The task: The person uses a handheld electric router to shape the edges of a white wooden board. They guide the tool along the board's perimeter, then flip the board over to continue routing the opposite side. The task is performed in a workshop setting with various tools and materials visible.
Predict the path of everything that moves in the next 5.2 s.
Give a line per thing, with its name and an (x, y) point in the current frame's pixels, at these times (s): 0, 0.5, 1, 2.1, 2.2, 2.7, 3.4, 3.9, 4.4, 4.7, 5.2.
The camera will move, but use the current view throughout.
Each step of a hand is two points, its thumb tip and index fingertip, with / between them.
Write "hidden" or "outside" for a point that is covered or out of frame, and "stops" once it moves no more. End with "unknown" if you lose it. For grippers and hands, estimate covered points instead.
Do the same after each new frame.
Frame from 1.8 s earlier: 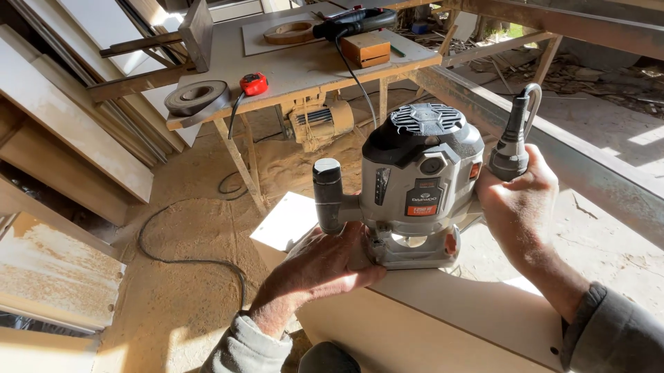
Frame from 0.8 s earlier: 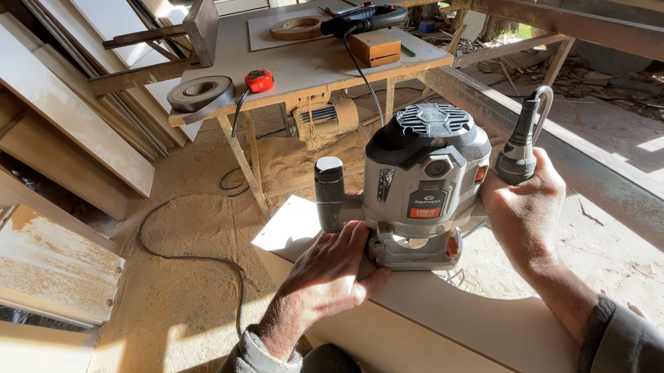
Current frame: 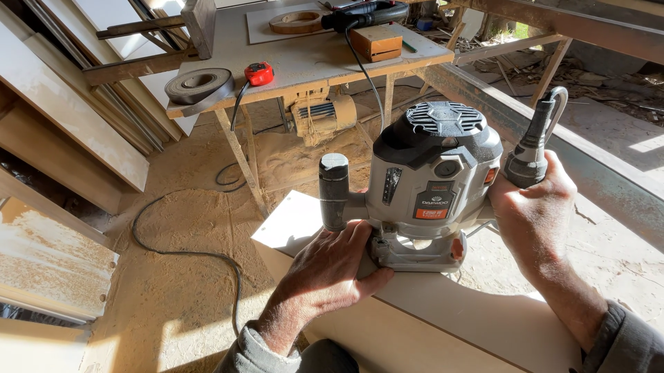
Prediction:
grey and black electric router: (432, 184) (435, 185) (438, 189) (455, 201) (455, 202) (463, 205) (478, 213) (488, 217) (503, 223) (511, 225) (522, 227)
left hand: (390, 277)/(367, 237) (390, 277)/(369, 237) (393, 282)/(369, 243) (404, 293)/(382, 254) (405, 294)/(382, 255) (411, 299)/(390, 256) (423, 305)/(401, 265) (432, 310)/(409, 268) (444, 318)/(420, 272) (452, 320)/(429, 274) (464, 325)/(439, 271)
right hand: (502, 173)/(514, 166) (504, 175)/(517, 167) (509, 178)/(520, 171) (530, 195)/(547, 189) (531, 195)/(547, 191) (543, 200)/(558, 198) (561, 210)/(579, 206) (575, 213)/(592, 204) (595, 216)/(609, 207) (601, 221)/(617, 211) (621, 218)/(633, 217)

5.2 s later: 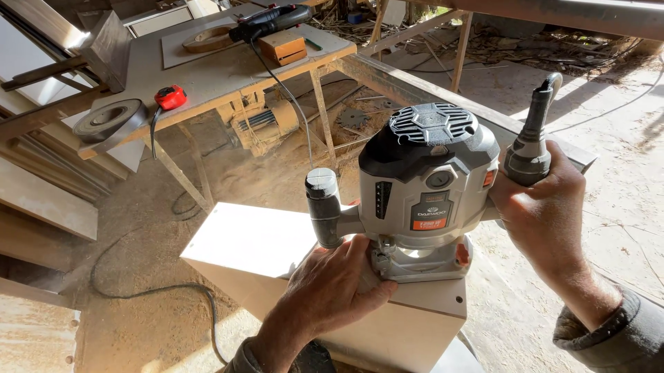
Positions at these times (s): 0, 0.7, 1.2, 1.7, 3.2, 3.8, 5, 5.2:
grey and black electric router: (425, 191) (433, 187) (433, 184) (438, 181) (429, 189) (421, 192) (435, 184) (436, 181)
left hand: (392, 289)/(369, 246) (404, 287)/(375, 250) (408, 282)/(378, 245) (412, 275)/(382, 237) (393, 284)/(371, 248) (387, 290)/(367, 255) (407, 277)/(378, 234) (408, 276)/(377, 229)
right hand: (497, 166)/(507, 163) (506, 161)/(518, 158) (508, 162)/(519, 156) (513, 158)/(523, 154) (499, 166)/(506, 159) (490, 166)/(498, 161) (505, 158)/(516, 154) (507, 155)/(518, 153)

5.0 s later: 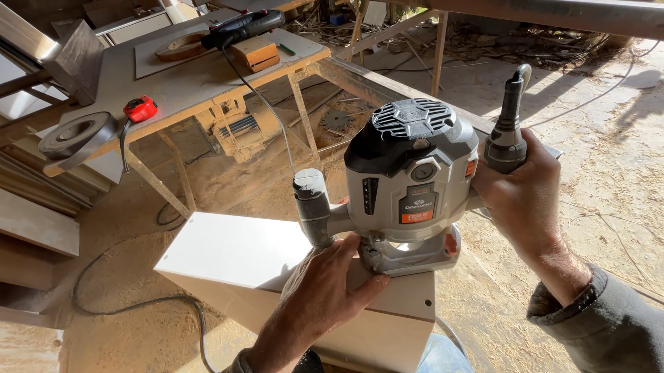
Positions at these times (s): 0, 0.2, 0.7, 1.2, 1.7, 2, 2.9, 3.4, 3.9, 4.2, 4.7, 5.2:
grey and black electric router: (411, 184) (412, 182) (415, 181) (416, 181) (395, 190) (368, 195) (323, 184) (317, 181) (318, 182) (324, 183) (327, 186) (333, 187)
left hand: (386, 279)/(358, 237) (387, 278)/(357, 232) (388, 276)/(361, 231) (390, 275)/(360, 231) (364, 290)/(346, 240) (343, 296)/(325, 247) (298, 274)/(288, 240) (292, 268)/(280, 231) (301, 269)/(278, 232) (307, 271)/(276, 234) (309, 279)/(289, 239) (315, 285)/(289, 240)
right hand: (478, 157)/(488, 152) (480, 154)/(491, 151) (482, 155)/(492, 149) (483, 155)/(493, 151) (458, 165)/(466, 162) (430, 167)/(437, 160) (382, 154)/(391, 142) (374, 153)/(382, 141) (375, 153)/(383, 143) (380, 156)/(388, 146) (386, 157)/(392, 147) (393, 160)/(399, 150)

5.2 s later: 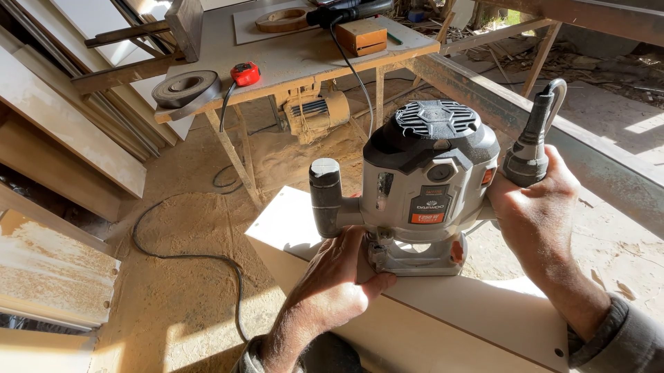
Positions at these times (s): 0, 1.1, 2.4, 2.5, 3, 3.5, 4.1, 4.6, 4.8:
grey and black electric router: (427, 188) (438, 195) (456, 201) (460, 202) (426, 190) (412, 182) (418, 180) stops
left hand: (391, 282)/(370, 232) (398, 291)/(380, 223) (418, 300)/(395, 243) (421, 302)/(399, 244) (392, 287)/(370, 244) (379, 272)/(365, 230) (379, 271)/(364, 223) (379, 274)/(362, 229) (378, 275)/(361, 229)
right hand: (501, 171)/(510, 162) (512, 176)/(524, 167) (534, 186)/(543, 176) (537, 183)/(546, 176) (502, 173)/(513, 160) (482, 163)/(494, 155) (486, 164)/(496, 156) stops

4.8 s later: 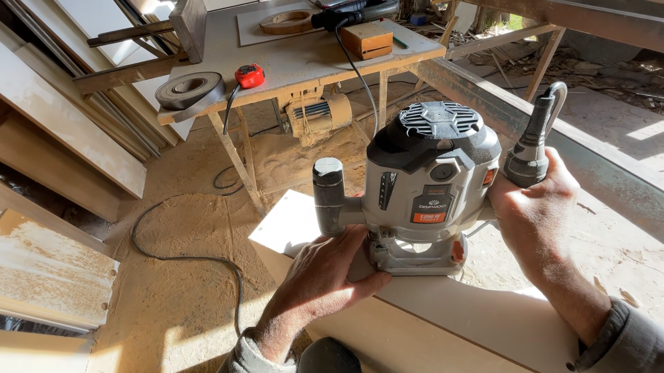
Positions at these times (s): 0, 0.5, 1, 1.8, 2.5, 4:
grey and black electric router: (430, 188) (430, 189) (431, 192) (438, 196) (446, 199) (465, 209)
left hand: (387, 281)/(370, 234) (388, 283)/(370, 236) (391, 286)/(374, 239) (399, 292)/(381, 245) (406, 294)/(390, 247) (421, 307)/(402, 259)
right hand: (502, 172)/(511, 164) (503, 171)/(513, 167) (506, 174)/(514, 167) (512, 178)/(521, 168) (519, 186)/(532, 173) (543, 189)/(551, 183)

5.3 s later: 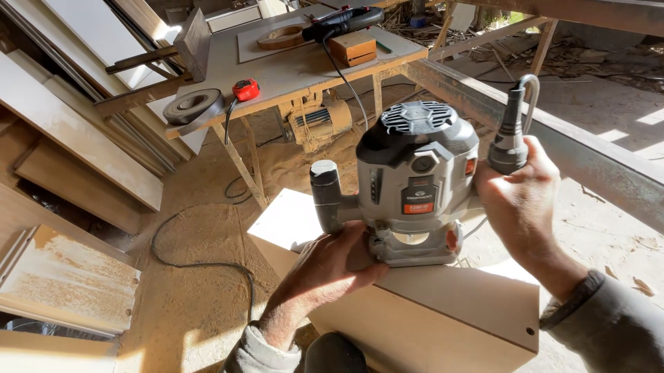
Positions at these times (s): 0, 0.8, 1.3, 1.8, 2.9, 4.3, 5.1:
grey and black electric router: (416, 181) (403, 177) (402, 177) (406, 178) (411, 184) (430, 192) (443, 199)
left hand: (386, 272)/(375, 230) (370, 262)/(363, 221) (369, 260)/(359, 222) (371, 265)/(358, 228) (378, 273)/(366, 232) (392, 282)/(380, 242) (404, 290)/(392, 249)
right hand: (487, 162)/(498, 150) (469, 155)/(481, 147) (470, 157)/(478, 148) (471, 160)/(481, 150) (479, 164)/(490, 154) (501, 172)/(510, 165) (518, 177)/(526, 171)

